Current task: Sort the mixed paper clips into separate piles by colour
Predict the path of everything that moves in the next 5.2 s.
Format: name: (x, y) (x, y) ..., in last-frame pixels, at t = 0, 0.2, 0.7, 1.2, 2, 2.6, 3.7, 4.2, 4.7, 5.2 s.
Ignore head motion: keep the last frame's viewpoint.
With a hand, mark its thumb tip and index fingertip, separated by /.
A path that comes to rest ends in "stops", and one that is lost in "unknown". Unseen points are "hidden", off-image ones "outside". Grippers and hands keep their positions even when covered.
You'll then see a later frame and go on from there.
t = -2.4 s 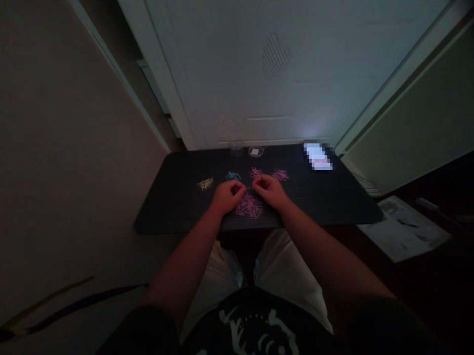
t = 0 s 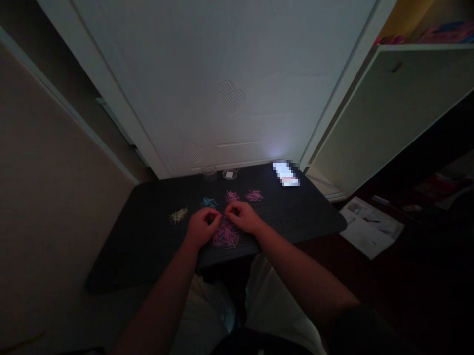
blue paper clip: (223, 215) (222, 216) (223, 215) (217, 209) (214, 211) (213, 201) hidden hidden hidden hidden
left hand: (220, 217)/(219, 218) (220, 217)/(219, 218) (220, 218)/(220, 219) (212, 213)/(212, 215) (211, 210)/(210, 212) (212, 199)/(212, 199) (224, 215)/(226, 211) (221, 215)/(222, 217) (222, 218)/(222, 215) (223, 220)/(223, 217)

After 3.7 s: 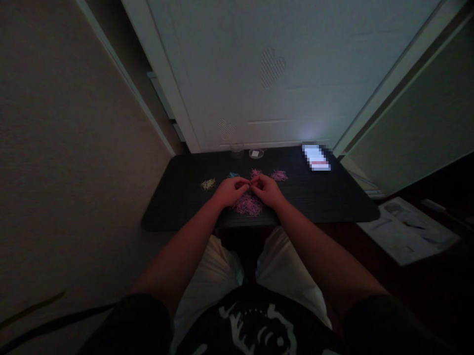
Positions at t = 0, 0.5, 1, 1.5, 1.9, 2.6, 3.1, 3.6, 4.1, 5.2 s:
left hand: (248, 187)/(250, 184) (245, 187)/(245, 189) (245, 189)/(246, 187) (247, 191)/(246, 189) (247, 191)/(246, 191) stops

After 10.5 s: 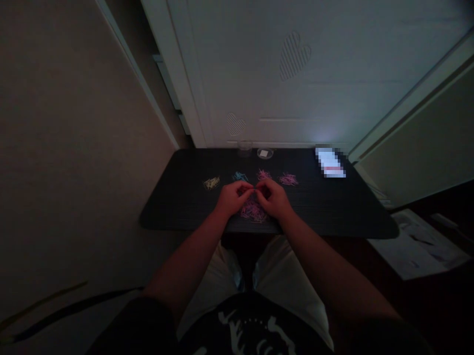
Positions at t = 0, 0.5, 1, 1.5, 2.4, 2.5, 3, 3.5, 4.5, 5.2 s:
pink paper clip: (255, 189) (254, 189) (254, 188) (253, 186) (255, 188) (255, 187) (257, 185) (267, 180) (266, 183) hidden
left hand: (253, 191)/(252, 188) (252, 191)/(252, 190) (252, 191)/(250, 191) (247, 188)/(247, 188) (251, 191)/(250, 190) (252, 190)/(250, 191) (251, 190)/(250, 191) (261, 208)/(261, 191) (258, 200)/(258, 197) (256, 199)/(257, 198)
right hand: (257, 192)/(257, 191) (257, 193)/(254, 191) (257, 191)/(255, 192) (258, 191)/(256, 192) (260, 189)/(257, 191) (260, 189)/(257, 191) (262, 187)/(260, 189) (268, 181)/(267, 183) (268, 185)/(267, 185) (303, 178)/(301, 178)

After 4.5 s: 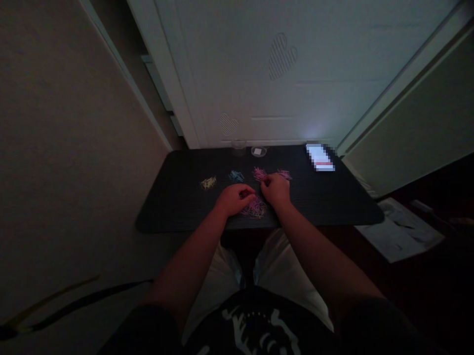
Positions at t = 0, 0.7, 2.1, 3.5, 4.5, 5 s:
left hand: (254, 197)/(254, 194) (253, 196)/(253, 195) (244, 187)/(250, 188) (249, 193)/(251, 190) stops
right hand: (263, 182)/(263, 182) (296, 173)/(294, 174) (283, 181)/(280, 183) (254, 189)/(255, 192) stops

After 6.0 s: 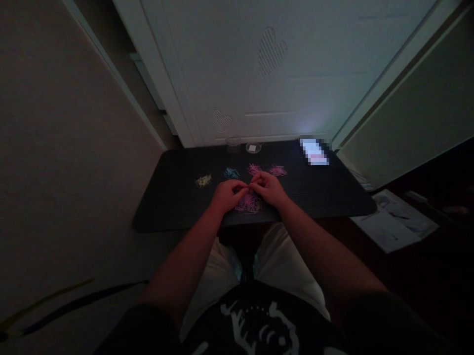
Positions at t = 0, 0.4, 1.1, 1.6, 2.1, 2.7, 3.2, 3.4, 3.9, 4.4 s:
right hand: (249, 185)/(253, 184) (249, 188)/(250, 188) (249, 188)/(250, 189) (255, 182)/(258, 185) (252, 186)/(255, 187) (253, 186)/(254, 188) (265, 176)/(267, 179) (254, 184)/(256, 183) (250, 186)/(251, 186) (263, 173)/(264, 177)

